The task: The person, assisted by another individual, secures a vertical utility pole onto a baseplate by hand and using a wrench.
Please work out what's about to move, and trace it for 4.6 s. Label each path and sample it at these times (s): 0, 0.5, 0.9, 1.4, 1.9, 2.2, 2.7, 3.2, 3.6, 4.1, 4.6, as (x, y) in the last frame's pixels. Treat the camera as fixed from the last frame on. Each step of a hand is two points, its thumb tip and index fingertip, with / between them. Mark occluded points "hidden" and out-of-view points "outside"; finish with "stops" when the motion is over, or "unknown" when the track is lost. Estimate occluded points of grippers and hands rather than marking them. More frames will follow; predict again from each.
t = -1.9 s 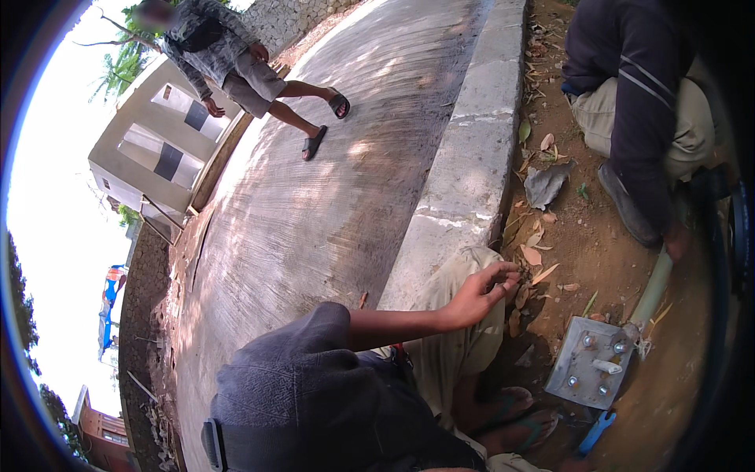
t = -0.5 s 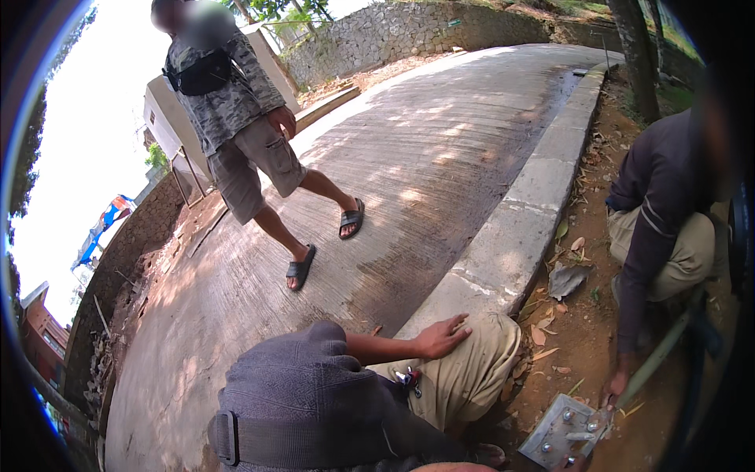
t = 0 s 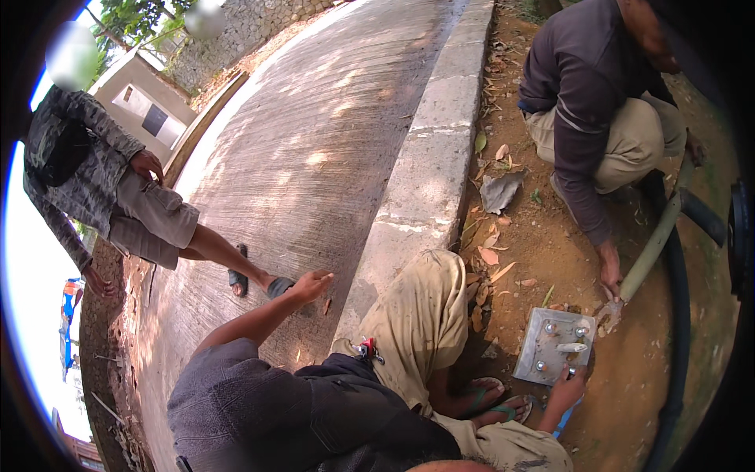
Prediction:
left hand: (332, 275)/(330, 273) (403, 265)/(407, 258) (400, 271)/(403, 265) (404, 273)/(403, 264) (412, 263)/(414, 255) (396, 269)/(401, 265) (395, 265)/(400, 262) (385, 264)/(387, 252) (396, 268)/(402, 263) (417, 263)/(419, 252) (394, 250)/(394, 240)

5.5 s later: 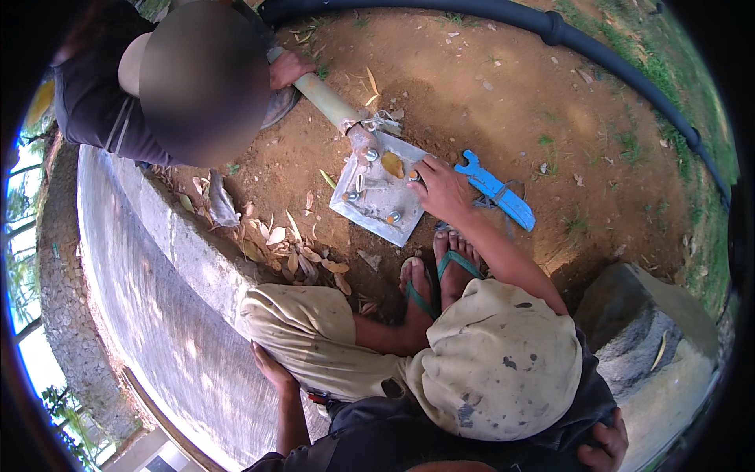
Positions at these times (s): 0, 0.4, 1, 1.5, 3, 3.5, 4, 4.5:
blue open-ended wrench: (497, 192) (497, 192) (497, 192) (497, 192) (497, 192) (497, 192) (496, 187) (473, 218)
right hand: (411, 187)/(421, 172) (410, 188)/(418, 171) (418, 183)/(423, 167) (420, 185)/(425, 169) (411, 182)/(423, 168) (420, 188)/(430, 168) (495, 203)/(507, 177) (463, 227)/(476, 200)

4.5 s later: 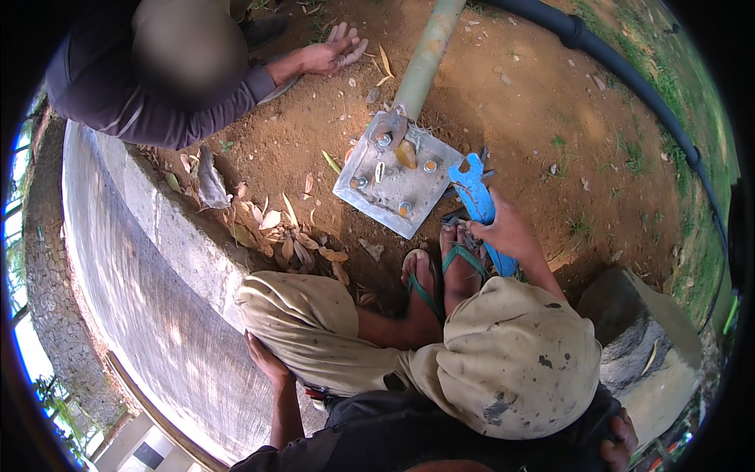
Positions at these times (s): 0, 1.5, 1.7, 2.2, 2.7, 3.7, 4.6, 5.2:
blue open-ended wrench: (485, 215) (435, 224) (473, 191) (472, 197) (488, 198) (434, 227) (456, 215) (489, 202)
right hand: (472, 223)/(485, 195) (430, 219)/(432, 198) (469, 186)/(469, 174) (462, 194)/(475, 187) (482, 194)/(483, 188) (429, 216)/(431, 206) (447, 205)/(446, 192) (483, 198)/(481, 188)

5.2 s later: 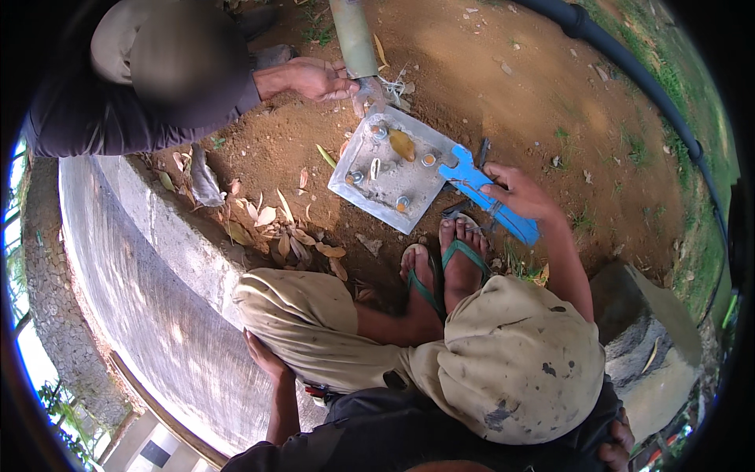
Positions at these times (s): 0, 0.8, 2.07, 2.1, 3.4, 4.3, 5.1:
blue open-ended wrench: (490, 196) (452, 214) (490, 185) (487, 192) (456, 208) (465, 212) (466, 188)
right hand: (483, 191)/(481, 180) (447, 200)/(447, 196) (484, 178)/(492, 179) (482, 184)/(489, 185) (447, 192)/(455, 194) (458, 189)/(466, 191) (453, 169)/(465, 169)

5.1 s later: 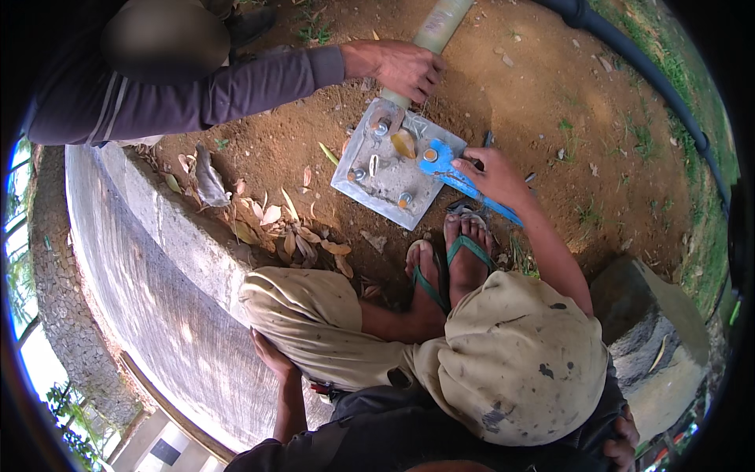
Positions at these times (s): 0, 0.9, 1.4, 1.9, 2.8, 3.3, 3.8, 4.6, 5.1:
blue open-ended wrench: (468, 183) (465, 204) (462, 206) (481, 142) (461, 209) (462, 201) (469, 179) (472, 198) (469, 195)
right hand: (455, 164)/(467, 164) (457, 183)/(472, 187) (452, 181)/(468, 187) (448, 142)/(478, 136) (453, 183)/(467, 188) (453, 174)/(469, 181) (448, 164)/(470, 166) (465, 174)/(476, 181) (462, 175)/(474, 177)

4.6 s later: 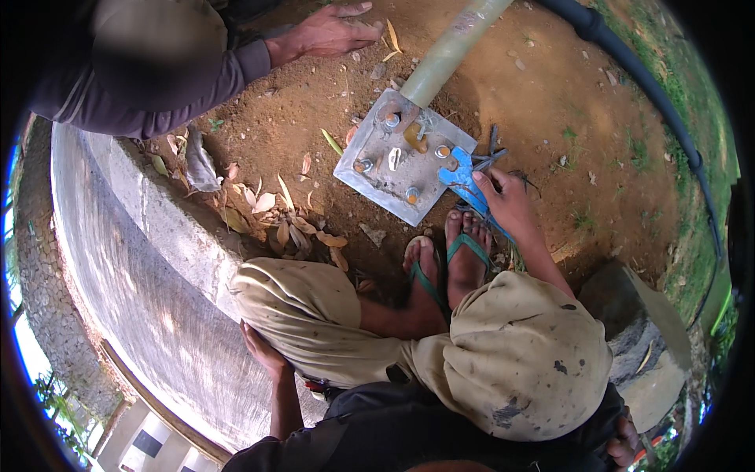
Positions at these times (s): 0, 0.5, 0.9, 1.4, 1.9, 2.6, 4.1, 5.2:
blue open-ended wrench: (479, 198) (476, 194) (475, 192) (478, 193) (481, 191) (493, 101) (452, 213) (477, 216)
right hand: (476, 174)/(483, 181) (472, 174)/(482, 177) (471, 172)/(482, 177) (466, 164)/(482, 173) (466, 194)/(482, 162) (497, 100)/(485, 95) (425, 207)/(458, 191) (463, 215)/(482, 199)

